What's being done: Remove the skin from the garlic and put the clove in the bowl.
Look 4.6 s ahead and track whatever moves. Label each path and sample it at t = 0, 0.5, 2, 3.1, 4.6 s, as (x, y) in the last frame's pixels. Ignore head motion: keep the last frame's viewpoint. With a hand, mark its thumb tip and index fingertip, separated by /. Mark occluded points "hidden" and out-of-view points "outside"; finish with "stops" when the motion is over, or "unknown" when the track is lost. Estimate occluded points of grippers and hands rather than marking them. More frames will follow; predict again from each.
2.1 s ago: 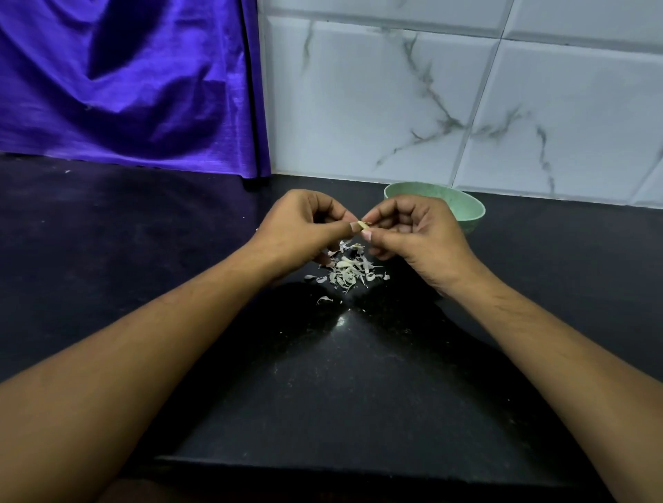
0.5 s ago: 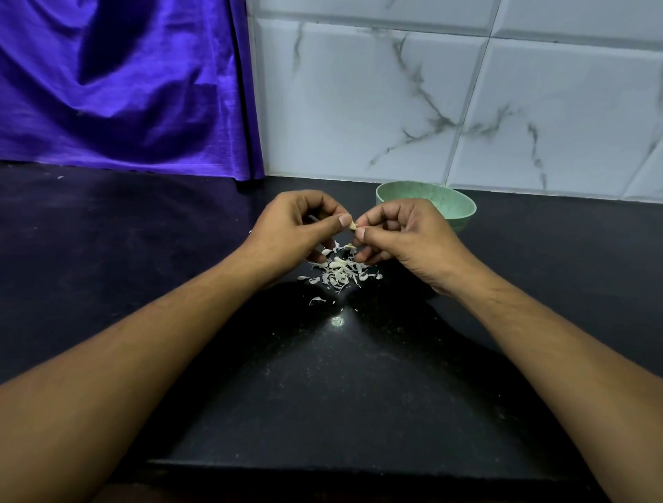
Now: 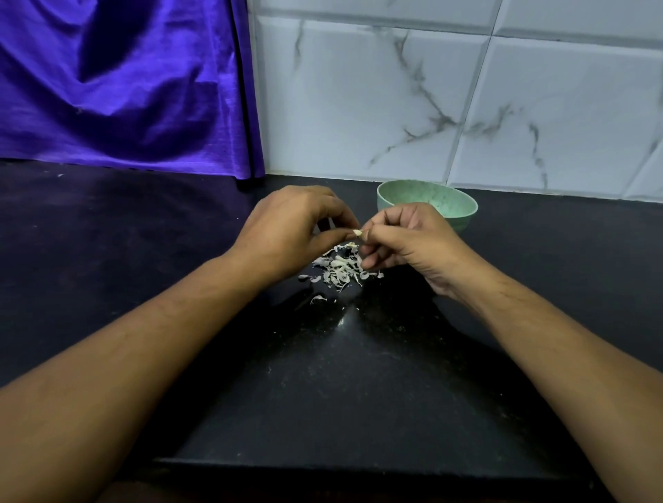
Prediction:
small garlic clove: (356, 232) (362, 218) (353, 221) (368, 203) (359, 208)
left hand: (357, 232)/(356, 227) (360, 224)/(357, 220) (362, 228)/(350, 220) (350, 218)/(339, 226) (353, 202)/(338, 236)
right hand: (367, 241)/(363, 245) (364, 233)/(357, 234) (362, 223)/(362, 218) (375, 205)/(379, 200) (365, 213)/(369, 206)

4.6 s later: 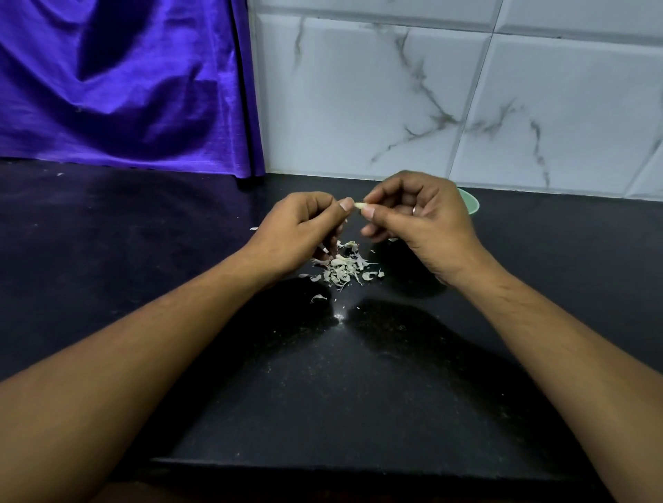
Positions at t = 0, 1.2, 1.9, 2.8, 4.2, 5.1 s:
left hand: (354, 201)/(339, 235) (320, 224)/(320, 224) (376, 235)/(373, 232) (382, 241)/(397, 235) (257, 225)/(264, 217) (332, 253)/(331, 248)
right hand: (365, 211)/(370, 204) (377, 242)/(363, 237) (417, 258)/(393, 241) (407, 257)/(391, 244) (360, 249)/(364, 255) (361, 249)/(365, 256)

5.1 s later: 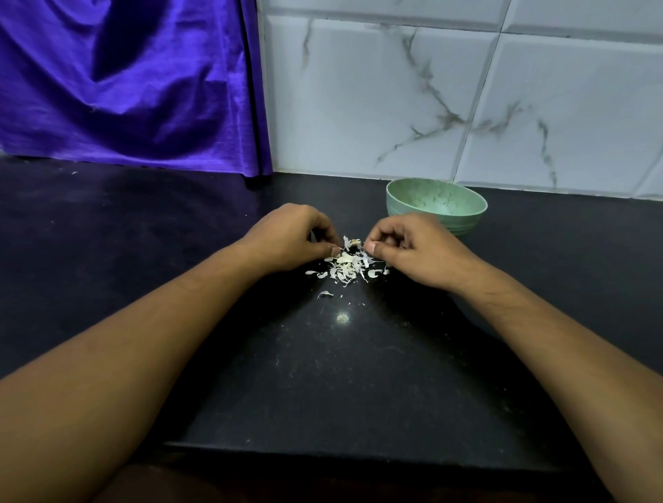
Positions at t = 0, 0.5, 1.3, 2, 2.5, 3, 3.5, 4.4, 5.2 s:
small garlic clove: hidden (352, 228) (359, 228) (367, 224) (366, 222) (364, 222) (361, 225) (389, 184) (369, 210)
left hand: (339, 251)/(338, 246) (346, 232)/(345, 227) (356, 233)/(353, 220) (362, 229)/(357, 229) (364, 219)/(359, 226) (361, 225)/(360, 230) (356, 231)/(358, 237) (349, 218)/(349, 226) (349, 220)/(353, 222)
right hand: (367, 247)/(371, 254) (366, 235)/(365, 232) (361, 236)/(362, 228) (365, 240)/(368, 220) (365, 233)/(367, 219) (369, 230)/(366, 220) (366, 234)/(364, 222) (388, 195)/(388, 184) (372, 215)/(370, 208)

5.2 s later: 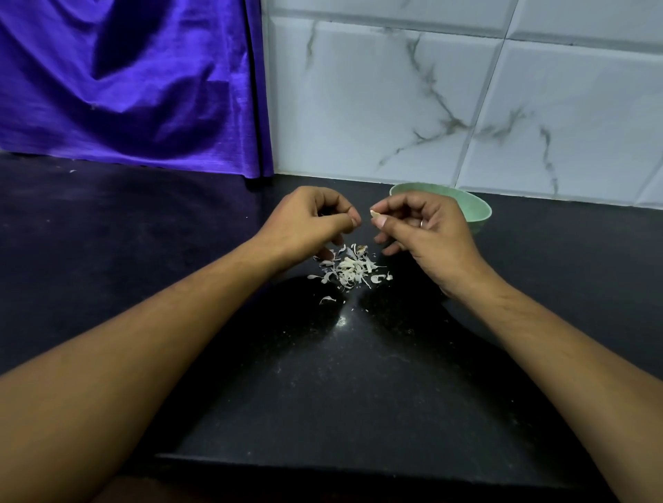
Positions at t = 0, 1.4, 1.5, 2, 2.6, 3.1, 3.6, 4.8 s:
small garlic clove: (373, 214) (366, 227) (365, 225) (391, 184) (371, 211) (369, 215) (368, 222) (368, 212)
left hand: (352, 224)/(356, 226) (358, 228)/(359, 235) (358, 228)/(359, 234) (357, 227)/(357, 237) (359, 222)/(347, 225) stops
right hand: (376, 219)/(374, 212) (367, 232)/(367, 225) (366, 231)/(367, 225) (390, 195)/(390, 189) (376, 216)/(378, 207) (374, 221)/(372, 215) stops

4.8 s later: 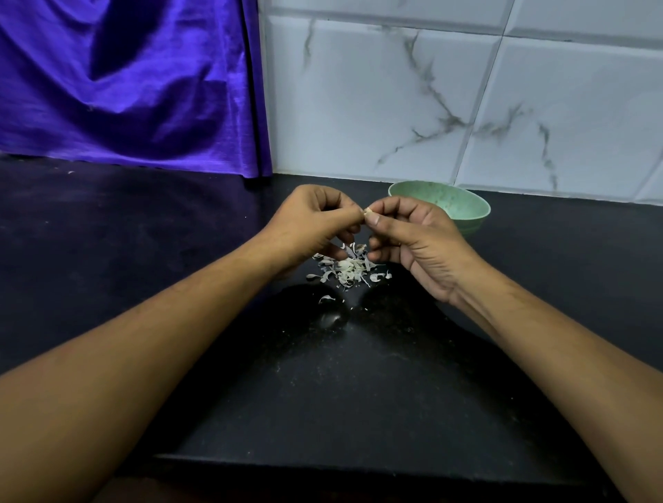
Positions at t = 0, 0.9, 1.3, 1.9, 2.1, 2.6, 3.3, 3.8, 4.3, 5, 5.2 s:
small garlic clove: (367, 212) (383, 196) (388, 195) (375, 212) (372, 213) (367, 215) stops
left hand: (360, 218)/(360, 225) (356, 219)/(359, 224) (338, 212)/(343, 225) (351, 218)/(341, 220) (358, 204)/(352, 219) (362, 217)/(359, 220) stops
right hand: (368, 222)/(367, 216) (381, 200)/(382, 196) (386, 197)/(383, 196) (375, 218)/(373, 203) (371, 226)/(374, 210) (368, 225)/(370, 213) (368, 223)/(366, 215) stops

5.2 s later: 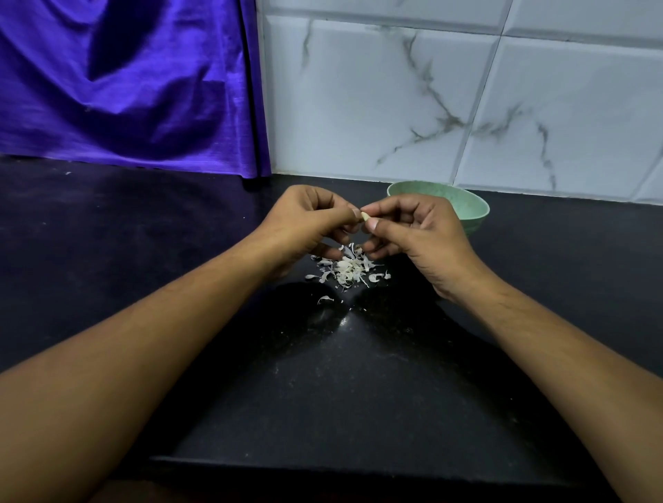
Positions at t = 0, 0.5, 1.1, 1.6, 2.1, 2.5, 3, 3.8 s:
small garlic clove: (365, 217) (363, 219) (368, 221) (366, 224) (367, 224) (368, 211) (383, 199) (373, 210)
left hand: (357, 216)/(356, 222) (360, 222)/(354, 229) (362, 220)/(361, 221) (361, 221)/(360, 222) (364, 227)/(359, 232) (362, 216)/(362, 222) (346, 211)/(346, 220) (345, 224)/(341, 219)
right hand: (368, 225)/(364, 216) (366, 228)/(359, 212) (372, 220)/(375, 216) (369, 223)/(372, 221) (370, 223)/(369, 215) (370, 220)/(366, 215) (383, 206)/(382, 197) (372, 220)/(374, 210)

